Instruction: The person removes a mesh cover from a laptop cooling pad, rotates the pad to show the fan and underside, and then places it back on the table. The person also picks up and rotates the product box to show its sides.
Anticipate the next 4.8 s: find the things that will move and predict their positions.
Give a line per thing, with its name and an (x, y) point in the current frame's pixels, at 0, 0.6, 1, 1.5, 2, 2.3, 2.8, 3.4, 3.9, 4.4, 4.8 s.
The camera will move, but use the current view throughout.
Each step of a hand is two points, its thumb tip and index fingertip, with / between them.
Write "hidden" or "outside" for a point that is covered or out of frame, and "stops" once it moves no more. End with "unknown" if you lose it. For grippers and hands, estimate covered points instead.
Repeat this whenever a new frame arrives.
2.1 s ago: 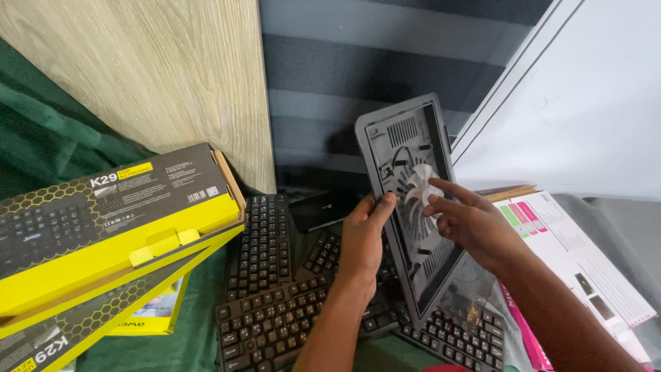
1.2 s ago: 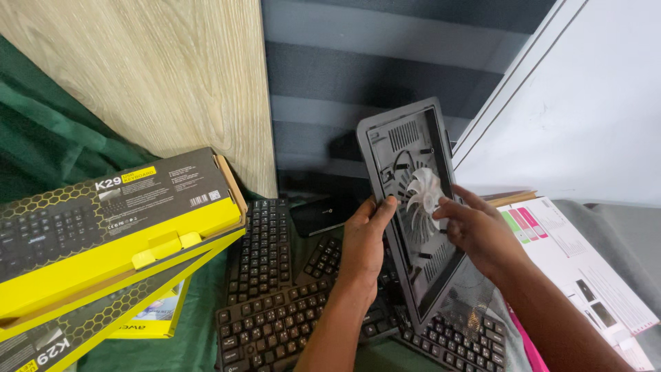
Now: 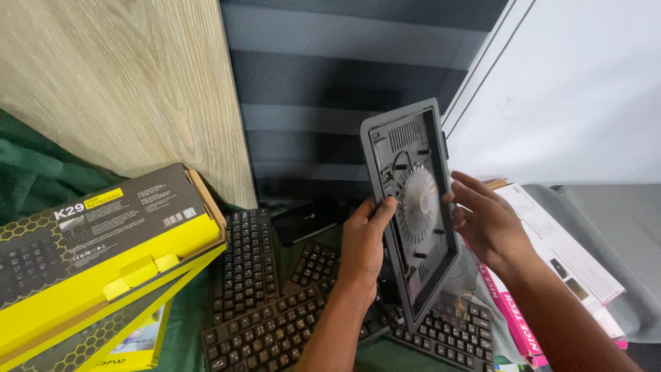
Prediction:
black laptop cooling pad with fan: (413, 210) (423, 213) (422, 214) (414, 211) (411, 212) (408, 208) (407, 206) (403, 205) (402, 205) stops
left hand: (393, 201)/(397, 200) (402, 203)/(409, 204) (399, 203)/(408, 203) (391, 199)/(403, 204) (388, 200)/(396, 202) (384, 194)/(393, 193) (384, 194)/(391, 193) (380, 195)/(387, 194) (378, 195)/(385, 198) (372, 193)/(380, 192) (374, 193)/(382, 193)
right hand: (461, 187)/(448, 180) (453, 210)/(446, 199) (455, 202)/(439, 193) (454, 202)/(450, 225) (433, 195)/(417, 194) (441, 198)/(431, 183) (448, 191)/(437, 183) (430, 193)/(409, 194) (441, 179)/(421, 208) (433, 189)/(427, 180) (435, 192)/(417, 186)

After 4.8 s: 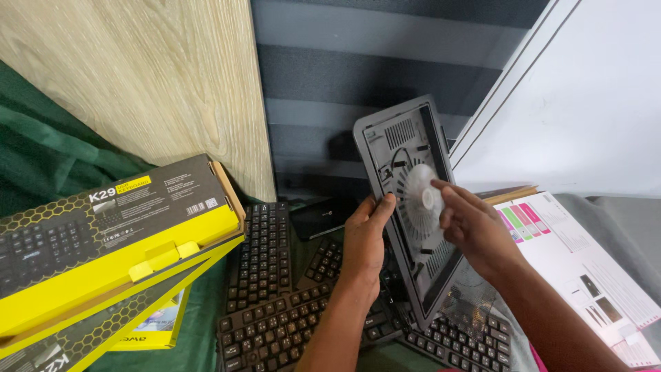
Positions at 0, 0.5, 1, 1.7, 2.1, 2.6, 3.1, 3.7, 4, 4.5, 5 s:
black laptop cooling pad with fan: (415, 207) (410, 205) (374, 207) (376, 219) (383, 216) (386, 223) (355, 239) (349, 251) (345, 247) (329, 251) (366, 252)
black metal mesh cover: (470, 302) (470, 302) (470, 302) (470, 302) (470, 302) (470, 302) (470, 302) (447, 271) (438, 255) (494, 219) (460, 296)
left hand: (391, 195)/(400, 196) (377, 199)/(377, 192) (322, 223)/(337, 218) (371, 261)/(368, 251) (387, 275)/(389, 264) (407, 274)/(398, 259) (366, 280)/(358, 274) (363, 286)/(357, 277) (358, 283)/(351, 276) (339, 304)/(332, 292) (386, 296)/(370, 277)
right hand: (455, 198)/(437, 190) (471, 201)/(463, 195) (462, 221)/(436, 234) (457, 232)/(440, 237) (464, 235)/(449, 245) (464, 237)/(451, 249) (468, 241)/(445, 251) (435, 241)/(448, 221) (442, 234)/(444, 224) (499, 182)/(488, 175) (443, 259)/(421, 239)

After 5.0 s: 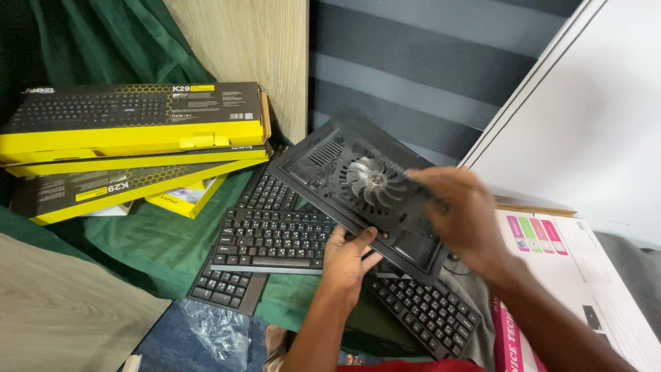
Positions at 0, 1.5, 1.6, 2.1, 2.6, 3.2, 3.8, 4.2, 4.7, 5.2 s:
black laptop cooling pad with fan: (370, 192) (386, 204) (389, 202) (393, 198) (394, 201) (391, 201) (390, 200) (394, 198) stops
black metal mesh cover: (418, 217) (421, 222) (424, 216) (423, 210) (425, 208) (420, 209) (415, 203) (406, 200) (403, 198) (401, 197)
left hand: (375, 229)/(368, 216) (380, 242)/(375, 226) (383, 243)/(379, 224) (390, 235)/(386, 217) (390, 232)/(387, 215) (389, 232)/(384, 217) stops
right hand: (426, 205)/(408, 178) (488, 194)/(478, 200) (483, 195)/(472, 200) (483, 195)/(473, 198) (481, 199)/(471, 203) (479, 198)/(469, 203) (477, 194)/(467, 198) (470, 194)/(460, 197) (468, 190)/(463, 192) (462, 194)/(463, 195)

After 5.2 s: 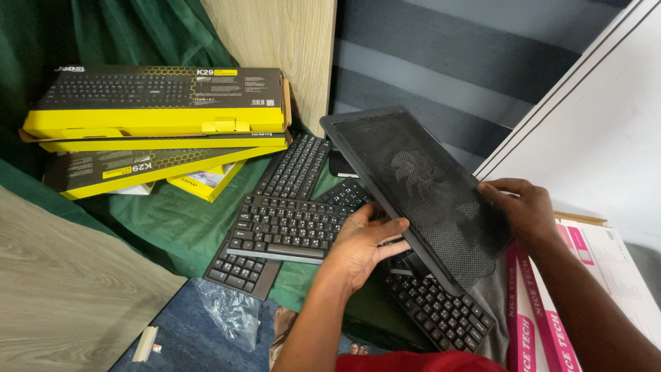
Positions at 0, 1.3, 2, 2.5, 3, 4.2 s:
black laptop cooling pad with fan: (417, 188) (412, 184) (408, 181) (411, 188) (419, 183) (422, 168)
black metal mesh cover: (419, 189) (417, 185) (416, 181) (418, 184) (426, 180) (427, 167)
left hand: (406, 221)/(399, 206) (404, 217)/(401, 201) (395, 200)/(397, 194) (398, 190)/(403, 187) (397, 196)/(399, 190) (398, 198)/(399, 186)
right hand: (484, 189)/(484, 190) (474, 183)/(469, 185) (473, 178)/(471, 178) (466, 187)/(460, 194) (493, 172)/(485, 181) (500, 165)/(492, 165)

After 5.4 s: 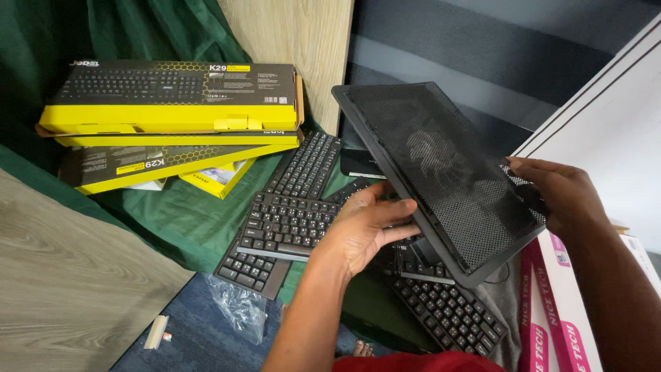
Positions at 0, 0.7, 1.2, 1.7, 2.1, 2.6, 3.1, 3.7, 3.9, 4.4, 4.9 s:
black laptop cooling pad with fan: (438, 170) (438, 171) (437, 173) (437, 174) (436, 175) (437, 175) (435, 174) (435, 173) (434, 173) (437, 181) (409, 172)
black metal mesh cover: (443, 168) (444, 169) (443, 171) (442, 172) (443, 173) (444, 173) (443, 171) (440, 172) (436, 172) (437, 181) (405, 172)
left hand: (410, 201)/(411, 188) (413, 203)/(412, 188) (415, 201)/(416, 187) (417, 201)/(417, 187) (422, 199)/(422, 191) (423, 202)/(419, 193) (418, 203)/(418, 189) (419, 202)/(419, 187) (415, 201)/(416, 186) (393, 213)/(403, 198) (349, 188)/(357, 183)
right hand: (523, 168)/(515, 166) (511, 169)/(506, 169) (512, 173)/(505, 174) (511, 176)/(506, 175) (506, 181)/(498, 182) (512, 182)/(505, 185) (509, 177)/(501, 177) (506, 177)/(500, 175) (495, 181)/(495, 177) (513, 168)/(504, 190) (507, 166)/(478, 181)

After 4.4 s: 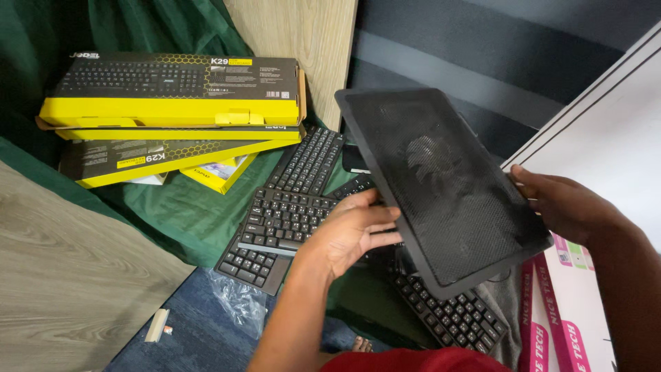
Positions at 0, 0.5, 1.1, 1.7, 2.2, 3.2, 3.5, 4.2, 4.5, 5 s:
black laptop cooling pad with fan: (439, 178) (411, 168) (413, 170) (418, 147) (419, 147) (412, 175) (413, 166) (434, 169) (436, 167) (430, 151)
black metal mesh cover: (439, 178) (408, 168) (407, 170) (414, 147) (415, 147) (410, 175) (410, 166) (430, 168) (433, 167) (426, 151)
left hand: (395, 209)/(405, 194) (350, 184)/(359, 179) (344, 196)/(351, 190) (351, 181)/(360, 172) (352, 180)/(361, 170) (350, 181)/(362, 178) (353, 179)/(361, 166) (392, 193)/(381, 182) (391, 193)/(382, 183) (390, 184)/(379, 171)
right hand: (516, 165)/(506, 187) (511, 163)/(481, 178) (501, 188)/(485, 161) (512, 187)/(507, 156) (511, 186)/(505, 157) (517, 208)/(495, 187) (512, 219)/(497, 189) (528, 163)/(498, 165) (534, 161)/(504, 167) (511, 156)/(522, 141)

